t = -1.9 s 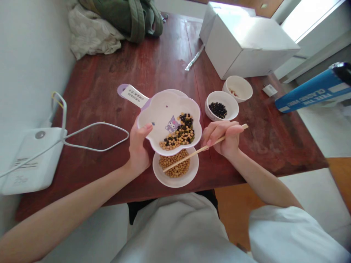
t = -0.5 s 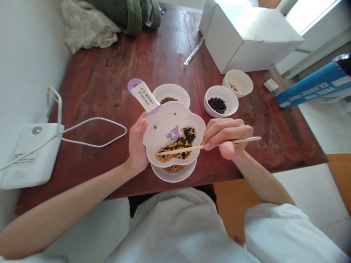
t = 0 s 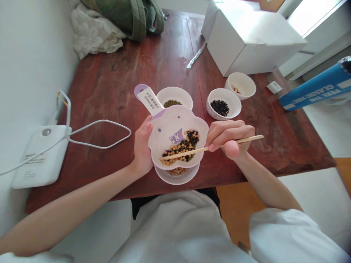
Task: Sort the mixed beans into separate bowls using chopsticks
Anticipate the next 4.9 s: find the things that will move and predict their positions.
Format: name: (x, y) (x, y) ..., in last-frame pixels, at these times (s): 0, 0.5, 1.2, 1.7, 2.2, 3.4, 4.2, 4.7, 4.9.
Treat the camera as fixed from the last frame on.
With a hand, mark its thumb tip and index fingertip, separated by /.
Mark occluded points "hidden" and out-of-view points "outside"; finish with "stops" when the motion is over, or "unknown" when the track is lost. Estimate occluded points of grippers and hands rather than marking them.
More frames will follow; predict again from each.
pair of wooden chopsticks: (213, 148) (213, 147) (220, 139) (216, 139) (259, 213) (215, 206) (215, 203) (257, 210) (280, 211)
right hand: (227, 158)/(210, 154) (231, 157)/(211, 154) (244, 132)/(219, 142) (261, 114)/(225, 136) (233, 203)/(228, 198) (213, 211)/(210, 213) (212, 206)/(213, 209) (250, 206)/(242, 207) (237, 183)/(230, 191)

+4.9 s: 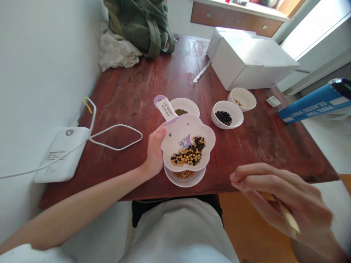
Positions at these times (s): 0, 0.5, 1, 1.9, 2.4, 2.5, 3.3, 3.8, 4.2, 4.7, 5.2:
pair of wooden chopsticks: (282, 208) hidden hidden (223, 144) (233, 139) (233, 141) (226, 147) (219, 146) (221, 144) (228, 143) (227, 144)
left hand: (165, 124)/(177, 125) (160, 123)/(173, 122) (162, 126)/(173, 124) (164, 126)/(176, 129) (162, 126)/(172, 131) (162, 126)/(172, 131) (159, 125)/(172, 129) (159, 125)/(171, 132) (159, 126)/(170, 132) (161, 124)/(173, 129) (158, 126)/(173, 124)

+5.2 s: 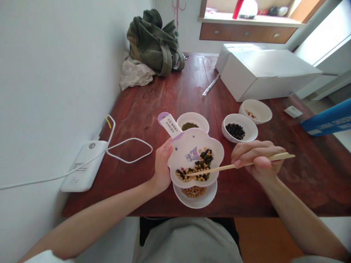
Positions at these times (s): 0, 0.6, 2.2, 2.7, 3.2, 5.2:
left hand: (169, 142)/(183, 140) (169, 142)/(184, 139) (171, 141)/(182, 143) (173, 139)/(179, 147) (171, 140)/(182, 141) (173, 140)/(185, 143)
right hand: (263, 170)/(236, 169) (256, 170)/(233, 169) (259, 166)/(235, 168) (265, 159)/(238, 168) (269, 169)/(241, 171) (252, 168)/(235, 171)

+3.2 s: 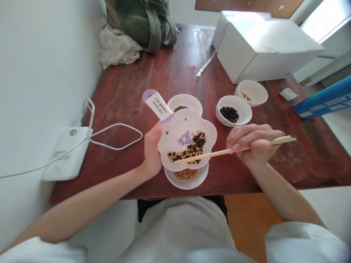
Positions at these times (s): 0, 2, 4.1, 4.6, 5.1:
pair of wooden chopsticks: (235, 150) (231, 150) (222, 145) (219, 143) (228, 136)
right hand: (260, 148)/(232, 153) (243, 148)/(225, 153) (251, 122)/(231, 141) (247, 122)/(229, 139) (258, 120)/(232, 135)

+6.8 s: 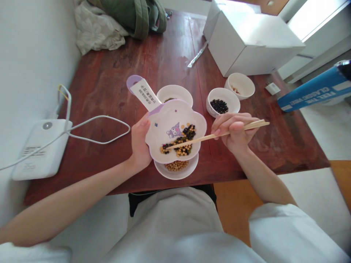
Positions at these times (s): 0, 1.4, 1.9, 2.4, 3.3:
pair of wooden chopsticks: (217, 135) (210, 133) (217, 132) (219, 133) (225, 132)
right hand: (235, 124)/(215, 137) (224, 120)/(208, 135) (231, 125)/(214, 135) (235, 125)/(216, 136) (241, 119)/(222, 135)

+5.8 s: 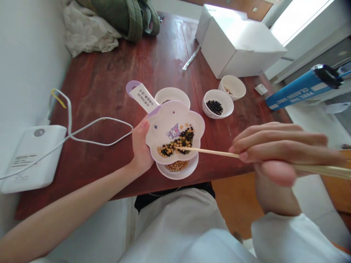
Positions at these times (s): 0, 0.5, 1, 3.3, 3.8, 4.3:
pair of wooden chopsticks: hidden hidden (255, 139) (220, 187) (230, 186) hidden

